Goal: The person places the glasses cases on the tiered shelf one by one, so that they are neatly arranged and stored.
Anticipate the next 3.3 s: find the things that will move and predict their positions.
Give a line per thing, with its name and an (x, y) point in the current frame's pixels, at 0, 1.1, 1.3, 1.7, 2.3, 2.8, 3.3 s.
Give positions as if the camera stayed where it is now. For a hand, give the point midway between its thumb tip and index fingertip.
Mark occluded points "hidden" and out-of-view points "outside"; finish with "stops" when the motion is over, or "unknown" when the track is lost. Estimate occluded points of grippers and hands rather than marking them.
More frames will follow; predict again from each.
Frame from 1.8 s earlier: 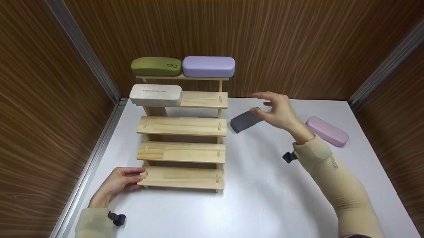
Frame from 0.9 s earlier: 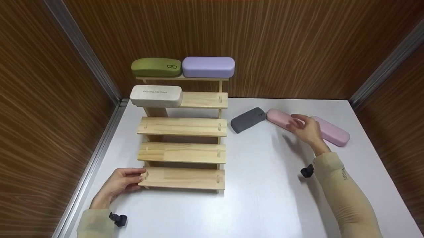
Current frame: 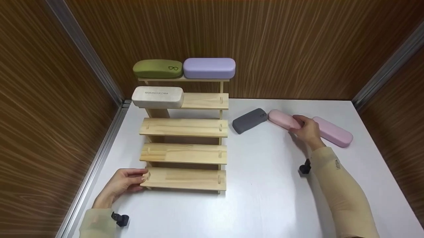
pale pink glasses case: (286, 121) (288, 119) (289, 117) (287, 112) (281, 108) (273, 109) (261, 106)
right hand: (295, 122) (297, 119) (298, 117) (297, 114) (292, 111) (285, 112) (274, 109)

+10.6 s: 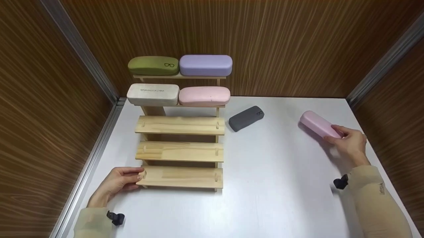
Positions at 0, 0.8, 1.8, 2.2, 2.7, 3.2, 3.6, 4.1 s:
lilac-pink glasses case: (322, 127) (304, 123) (277, 127) (261, 130) (237, 133) (212, 128) (194, 123) (168, 123)
right hand: (332, 129) (316, 127) (292, 131) (276, 133) (255, 135) (230, 129) (212, 123) (184, 123)

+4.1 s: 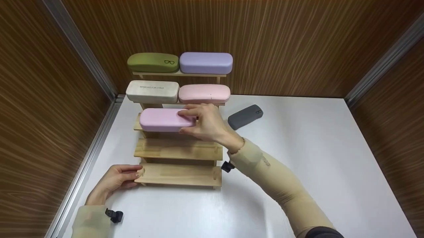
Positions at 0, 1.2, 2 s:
lilac-pink glasses case: (168, 120) (154, 119) (155, 118)
right hand: (183, 121) (168, 119) (178, 120)

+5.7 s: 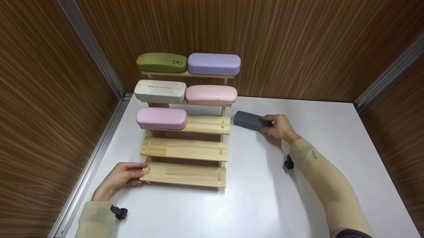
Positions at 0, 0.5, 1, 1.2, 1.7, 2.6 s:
dark grey glasses case: (252, 122) (257, 127) (262, 126) (267, 123) (250, 123) (216, 122)
right hand: (264, 122) (269, 126) (276, 128) (281, 126) (266, 125) (231, 122)

